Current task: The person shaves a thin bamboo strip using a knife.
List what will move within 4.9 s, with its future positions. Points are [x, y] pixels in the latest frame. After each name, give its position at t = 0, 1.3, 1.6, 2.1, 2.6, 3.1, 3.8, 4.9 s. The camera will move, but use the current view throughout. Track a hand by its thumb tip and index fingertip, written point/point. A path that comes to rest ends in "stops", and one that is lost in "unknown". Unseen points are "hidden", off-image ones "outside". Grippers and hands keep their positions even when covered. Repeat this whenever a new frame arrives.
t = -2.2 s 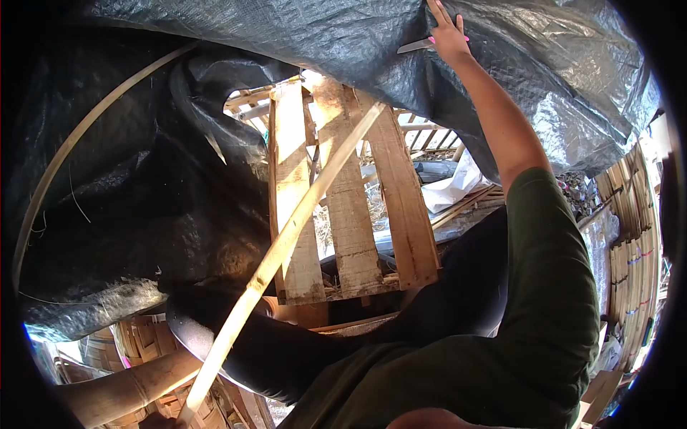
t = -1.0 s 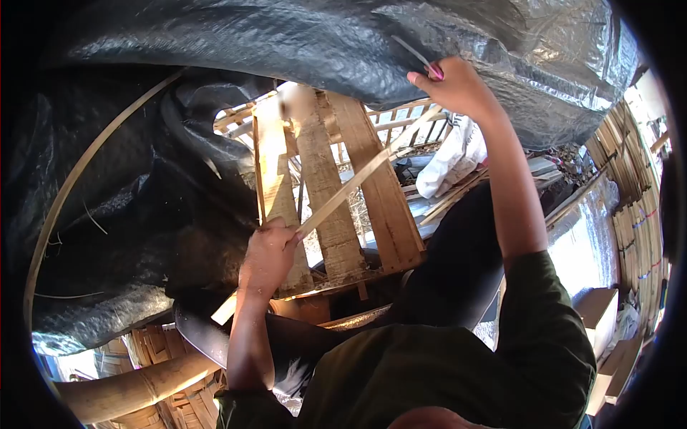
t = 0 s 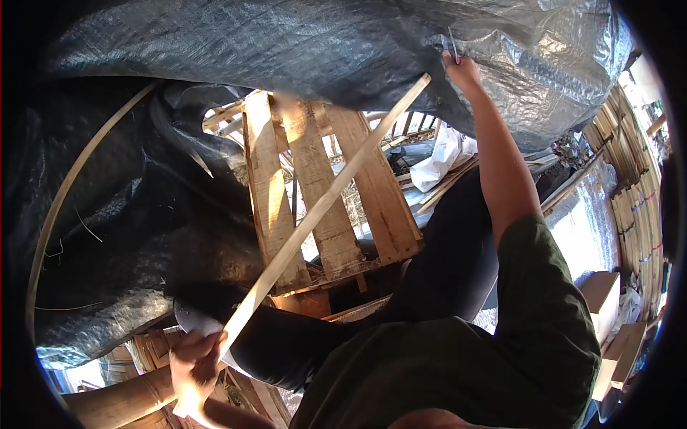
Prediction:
thin bamboo strip: [313, 218] [333, 234] [343, 208] [335, 160] [326, 171] [321, 177] [320, 169] [323, 167]
pink-handled knife: [455, 51] [453, 53] [454, 57] [367, 117] [331, 174] [330, 171] [367, 121] [345, 144]
dark plastic tarp: [392, 54] [393, 56] [398, 55] [316, 49] stops
left hand: [220, 341]/[224, 334] [270, 324]/[271, 318] [290, 275]/[290, 273] [287, 214]/[286, 213] [290, 211]/[288, 211] [281, 221]/[276, 225] [280, 218]/[276, 217] [283, 219]/[279, 217]
right hand: [443, 52]/[451, 65] [440, 51]/[450, 59] [442, 56]/[452, 71] [365, 120]/[378, 118] [343, 167]/[343, 165] [343, 163]/[342, 163] [374, 125]/[380, 131] [352, 140]/[364, 147]

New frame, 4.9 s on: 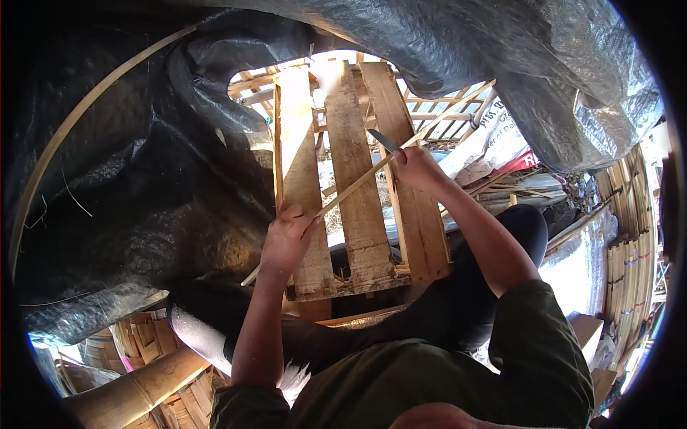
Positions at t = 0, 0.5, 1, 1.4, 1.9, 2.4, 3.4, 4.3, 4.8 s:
thin bamboo strip: [372, 171] [365, 176] [365, 177] [363, 178] [364, 179] [363, 177] [366, 179] [363, 183] [356, 188]
pink-handled knife: [391, 147] [387, 148] [376, 154] [382, 148] [396, 143] [405, 140] [398, 140] [394, 147] [344, 183]
right hand: [400, 145]/[409, 154] [388, 159]/[393, 168] [383, 155]/[394, 167] [377, 160]/[388, 173] [404, 149]/[411, 164] [411, 141]/[423, 156] [406, 143]/[416, 156] [386, 156]/[397, 170] [356, 183]/[371, 191]

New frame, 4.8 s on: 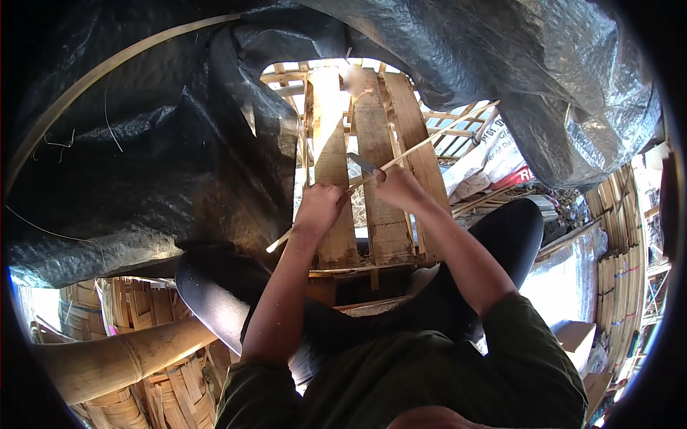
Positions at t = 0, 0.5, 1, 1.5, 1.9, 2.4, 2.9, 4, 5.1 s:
thin bamboo strip: [384, 167] [382, 169] [382, 170] [383, 168] [385, 164] [393, 157] [396, 154] [403, 156] [390, 178]
pink-handled knife: [369, 167] [396, 153] [403, 149] [395, 155] [432, 136] [410, 143] [414, 132] [433, 130] [525, 106]
dark plastic tarp: [451, 51] [451, 51] [451, 51] [451, 51] [451, 51] [451, 51] [451, 51] [451, 51] [476, 76]
left hand: [348, 194]/[340, 196] [347, 195]/[339, 195] [346, 195]/[340, 196] [350, 193]/[341, 195] [349, 192]/[341, 194] [349, 189]/[343, 188] [348, 187]/[342, 187] [336, 193]/[343, 181] [218, 261]/[227, 256]
right hand: [381, 167]/[391, 178] [393, 159]/[402, 173] [395, 160]/[402, 178] [409, 155]/[419, 165] [433, 143]/[442, 154] [413, 147]/[420, 166] [417, 134]/[426, 147] [431, 136]/[433, 146] [527, 109]/[527, 104]

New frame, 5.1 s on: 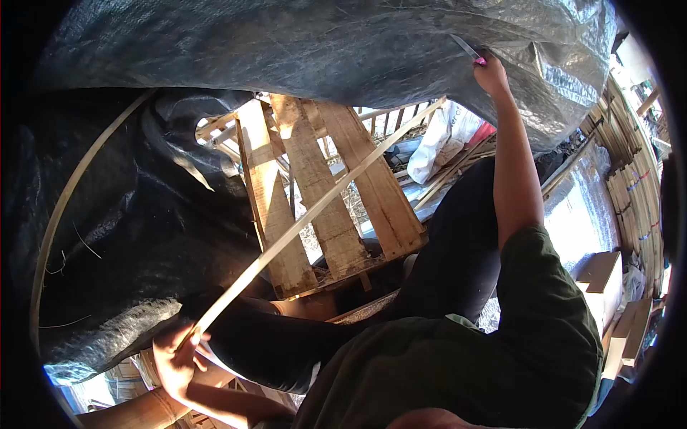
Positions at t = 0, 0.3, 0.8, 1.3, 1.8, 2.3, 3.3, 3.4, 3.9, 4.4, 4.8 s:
thin bamboo strip: [322, 204] [333, 218] [362, 206] [349, 249] [323, 270] [266, 287] [324, 144] [329, 135] [339, 136] [330, 151] [323, 158]
pink-handled knife: [473, 55] [468, 56] [490, 62] [436, 127] [399, 177] [252, 262] [376, 50] [379, 44] [390, 45] [399, 53] [334, 129]
dark plastic tarp: [392, 48] [396, 54] [406, 55] [413, 66] stops
left hand: [196, 335]/[201, 328] [191, 378]/[192, 368] [265, 318]/[265, 303] [266, 329]/[272, 315] [242, 352]/[238, 341] outside/[218, 416] [308, 174]/[312, 158] [306, 177]/[310, 159] [290, 225]/[289, 210] [292, 210]/[290, 215] [295, 204]/[293, 209]
right hand: [475, 59]/[476, 51] [471, 61]/[471, 55] [482, 76]/[480, 83] [437, 139]/[443, 152] [380, 193]/[377, 208] [261, 277]/[283, 242] [369, 62]/[373, 78] [372, 55]/[375, 70] [379, 57]/[377, 67] [388, 56]/[397, 71] [330, 139]/[352, 145]

